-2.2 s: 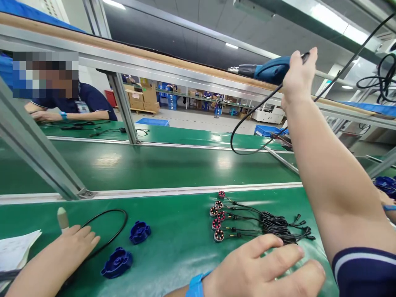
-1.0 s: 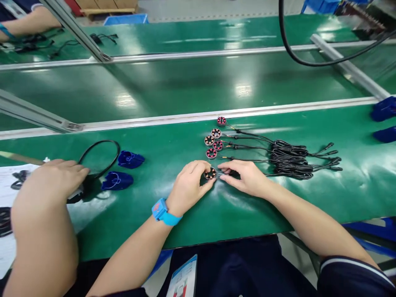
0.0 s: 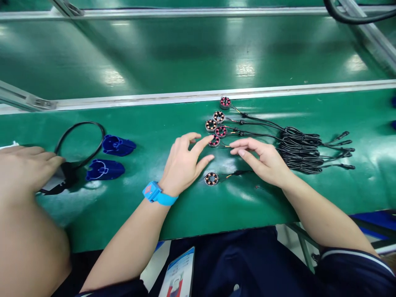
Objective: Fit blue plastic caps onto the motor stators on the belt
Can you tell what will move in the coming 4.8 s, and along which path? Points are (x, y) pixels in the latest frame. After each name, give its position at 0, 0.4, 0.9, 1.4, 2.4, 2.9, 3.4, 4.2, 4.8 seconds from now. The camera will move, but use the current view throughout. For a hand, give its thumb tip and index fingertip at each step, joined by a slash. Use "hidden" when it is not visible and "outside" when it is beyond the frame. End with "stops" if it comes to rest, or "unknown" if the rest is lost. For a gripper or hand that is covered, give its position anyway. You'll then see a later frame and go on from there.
red-wound stator with black cable: (214, 141) (212, 155) (212, 160) (211, 165) stops
red-wound stator with black cable: (221, 131) (221, 131) (221, 131) (221, 131) (216, 144) (213, 146) stops
copper-wound stator with black cable: (211, 125) (211, 125) (211, 125) (211, 125) (211, 125) (211, 125) (211, 125) (210, 130) (208, 134)
left hand: (213, 158)/(211, 139) (214, 161)/(210, 154) (211, 164)/(211, 154) (214, 170)/(213, 165) (216, 155)/(214, 149) (214, 152)/(213, 143) (217, 156)/(217, 147) (214, 138)/(211, 133) (211, 139)/(209, 127)
right hand: (239, 154)/(230, 148) (223, 163)/(216, 148) (224, 159)/(223, 160) (228, 154)/(219, 151) (224, 153)/(220, 140) (225, 153)/(224, 149) (229, 141)/(222, 142) (223, 138)/(217, 126) (225, 135)/(218, 136)

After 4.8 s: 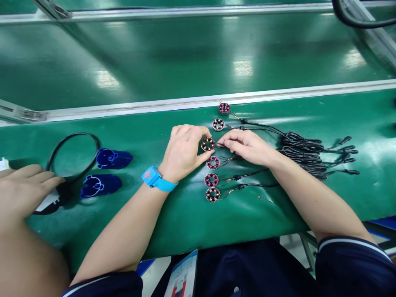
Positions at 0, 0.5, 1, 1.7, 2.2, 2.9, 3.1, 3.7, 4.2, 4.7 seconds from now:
copper-wound stator with black cable: (208, 144) (209, 146) (214, 149) (207, 156) stops
copper-wound stator with black cable: (218, 125) (218, 125) (218, 125) (218, 125) (213, 131) (216, 137) (218, 137) (212, 141) stops
left hand: (211, 148)/(208, 137) (211, 150)/(209, 139) (217, 153)/(214, 142) (214, 139)/(211, 136) (218, 136)/(214, 133) (219, 142)/(218, 129) (221, 141)/(219, 129) (220, 147)/(214, 140) (222, 122)/(220, 113) (222, 119)/(223, 115)
right hand: (225, 144)/(218, 145) (231, 152)/(218, 145) (229, 154)/(227, 147) (238, 132)/(233, 121) (234, 137)/(223, 128) (236, 146)/(231, 138) (236, 142)/(232, 137) (226, 146)/(223, 131) (239, 125)/(238, 105) (235, 126)/(227, 112)

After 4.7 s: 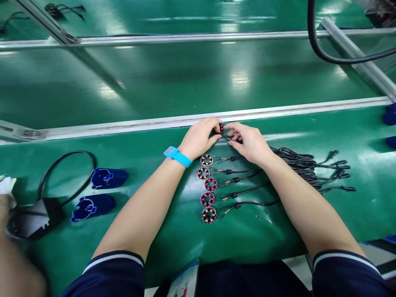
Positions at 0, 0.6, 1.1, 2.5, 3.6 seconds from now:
red-wound stator with black cable: (220, 128) (216, 134) (212, 145) hidden hidden
left hand: (219, 137)/(219, 133) (217, 138)/(221, 125) (216, 151)/(213, 145) (212, 160)/(212, 162) (213, 158)/(210, 165)
right hand: (231, 143)/(223, 130) (236, 142)/(228, 137) (230, 147)/(221, 136) (228, 157)/(227, 156) (230, 162)/(228, 162)

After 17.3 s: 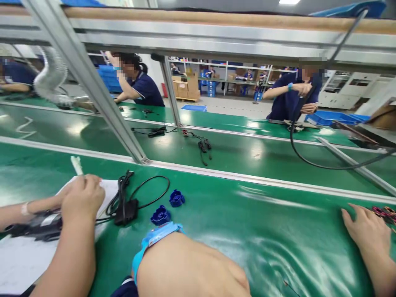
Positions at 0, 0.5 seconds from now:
left hand: outside/(199, 282) (147, 225)/(150, 220)
right hand: (343, 211)/(356, 194) (242, 170)/(244, 164)

